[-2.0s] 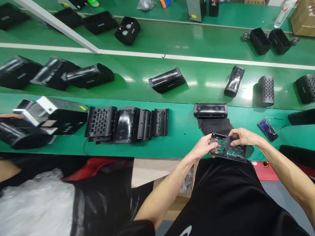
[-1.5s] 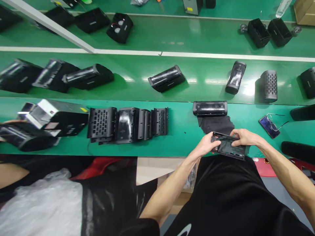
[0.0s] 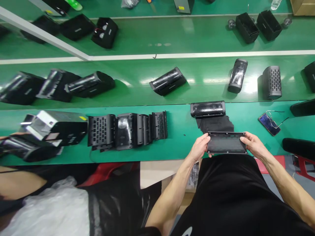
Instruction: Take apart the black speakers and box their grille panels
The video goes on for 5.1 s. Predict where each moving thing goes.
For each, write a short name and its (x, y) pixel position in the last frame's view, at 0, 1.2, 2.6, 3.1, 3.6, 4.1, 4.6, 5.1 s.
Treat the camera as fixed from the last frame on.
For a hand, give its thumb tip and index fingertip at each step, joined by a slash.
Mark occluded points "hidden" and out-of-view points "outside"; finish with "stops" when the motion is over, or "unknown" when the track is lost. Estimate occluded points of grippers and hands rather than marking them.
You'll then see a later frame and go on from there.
black perforated grille panel: (227, 143) (227, 142) (195, 126) (206, 117) (217, 119) (223, 122) (221, 121) (226, 129)
black mesh cloth: (227, 143) (227, 141) (194, 124) (203, 115) hidden hidden hidden hidden
black speaker body: (238, 75) (238, 75) (240, 71) (249, 80) (218, 120) (220, 124) (221, 115) (225, 124)
left hand: (213, 136)/(216, 136) (215, 140)/(216, 133) (184, 113)/(206, 113) (187, 104)/(212, 103) (201, 117)/(225, 111) (204, 119)/(227, 115) (209, 112)/(217, 108) (206, 127)/(201, 99)
right hand: (239, 137)/(239, 137) (241, 141)/(242, 141) (239, 71)/(240, 74) (269, 83)/(250, 84) (220, 125)/(229, 94) (220, 130)/(231, 102) (227, 134)/(243, 105) (239, 140)/(246, 118)

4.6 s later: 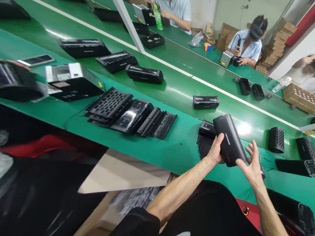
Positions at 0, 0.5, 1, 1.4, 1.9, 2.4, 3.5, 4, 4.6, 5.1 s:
black perforated grille panel: (220, 147) (225, 155) (229, 158) (224, 169) (224, 183) (224, 176) (262, 125) stops
black speaker body: (230, 140) (234, 147) (246, 153) (229, 160) (229, 173) (226, 170) (260, 125) stops
black perforated grille panel: (164, 125) (164, 125) (164, 125) (164, 125) (164, 125) (164, 125) (164, 125) (186, 149) (211, 160) (216, 160)
black mesh cloth: hidden hidden hidden hidden hidden hidden (213, 154) (217, 154) (220, 158) (215, 161)
left hand: (223, 134)/(227, 134) (221, 143)/(222, 122) (222, 145)/(231, 147) (223, 164)/(222, 141) (212, 169)/(211, 154) (214, 162)/(210, 153) (162, 137)/(159, 141) (175, 152)/(175, 150) (204, 158)/(204, 153) (206, 154)/(207, 152)
right hand: (233, 155)/(248, 139) (240, 165)/(247, 151) (233, 169)/(246, 144) (234, 180)/(236, 154) (237, 190)/(241, 175) (237, 180)/(238, 168) (243, 143)/(245, 147) (230, 160)/(229, 164) (228, 154)/(223, 156) (228, 158)/(233, 162)

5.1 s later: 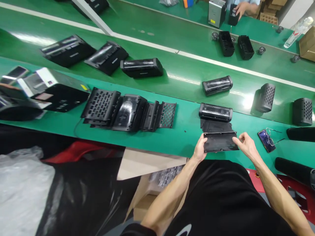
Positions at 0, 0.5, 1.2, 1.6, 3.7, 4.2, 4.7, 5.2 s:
black perforated grille panel: (220, 142) (226, 142) (227, 142) (226, 141) (196, 119) (217, 120) (220, 136) (218, 136)
black mesh cloth: (220, 142) (225, 142) (225, 144) (224, 143) (197, 126) (216, 123) hidden hidden
black speaker body: (218, 86) (218, 86) (218, 86) (218, 86) hidden (258, 108) (231, 130) (223, 131)
left hand: (209, 138)/(210, 135) (213, 141)/(214, 132) (213, 136)/(214, 134) (215, 137)/(214, 133) (187, 117)/(205, 119) (205, 120)/(224, 119) (221, 134)/(229, 125) (220, 130)/(225, 120)
right hand: (233, 138)/(239, 140) (238, 137)/(241, 142) stops

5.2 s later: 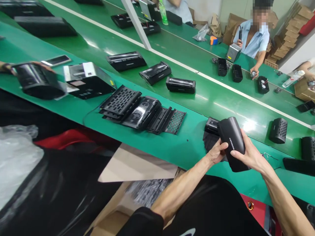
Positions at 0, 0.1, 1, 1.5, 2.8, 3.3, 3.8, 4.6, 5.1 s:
black perforated grille panel: (224, 149) (224, 147) (240, 157) (238, 162) (233, 170) (256, 133) (268, 124) stops
black speaker body: (233, 144) (233, 140) (245, 147) (242, 154) (235, 164) (254, 132) (266, 123) stops
black perforated grille panel: (175, 122) (175, 122) (175, 122) (175, 122) (175, 122) (175, 122) (175, 122) (176, 131) (212, 157)
black mesh cloth: hidden hidden hidden hidden hidden (220, 151) (220, 151) (225, 158) (241, 154)
left hand: (227, 144)/(230, 137) (228, 143)/(228, 135) (226, 142)/(228, 128) (230, 160)/(228, 135) (222, 160)/(217, 149) (198, 134)/(194, 142) unknown
right hand: (232, 153)/(242, 130) (234, 158)/(250, 136) (262, 168)/(271, 144) (245, 172)/(245, 148) (241, 183)/(243, 165) (260, 142)/(257, 142) unknown

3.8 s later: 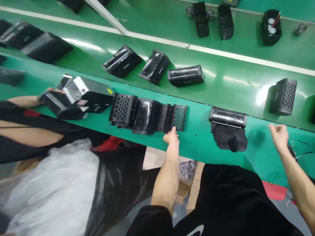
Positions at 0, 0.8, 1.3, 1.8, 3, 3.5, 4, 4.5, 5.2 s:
black perforated grille panel: (179, 118) (179, 128) (222, 150) (235, 149) (239, 156) (239, 155) (238, 153) (237, 153) (218, 139)
black mesh cloth: (231, 140) (238, 145) (254, 154) (236, 151) (239, 155) (239, 155) (238, 153) (236, 153) (218, 139)

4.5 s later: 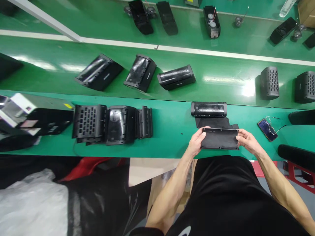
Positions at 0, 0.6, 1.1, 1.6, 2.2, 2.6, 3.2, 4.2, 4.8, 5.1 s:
black perforated grille panel: (220, 139) (201, 130) (189, 134) (183, 130) (201, 127) (208, 132) (214, 137) (222, 144) (222, 147) (222, 149)
black mesh cloth: (220, 139) (201, 130) (189, 134) (183, 130) (201, 127) (208, 132) hidden hidden hidden hidden
black speaker body: (176, 77) (176, 77) (176, 77) (190, 76) (279, 98) (253, 115) (221, 136) (224, 136) (226, 132) (224, 142)
left hand: (206, 132)/(209, 128) (189, 131)/(200, 124) (165, 130)/(189, 123) (163, 125)/(185, 118) (184, 119)/(204, 114) (190, 121)/(216, 120) (202, 121)/(226, 117) (208, 136)/(205, 103) (217, 131)/(228, 128) (213, 148)/(211, 122)
right hand: (235, 138)/(235, 134) (217, 132)/(217, 128) (194, 90)/(194, 76) (198, 81)/(200, 75) (298, 100)/(285, 88) unknown

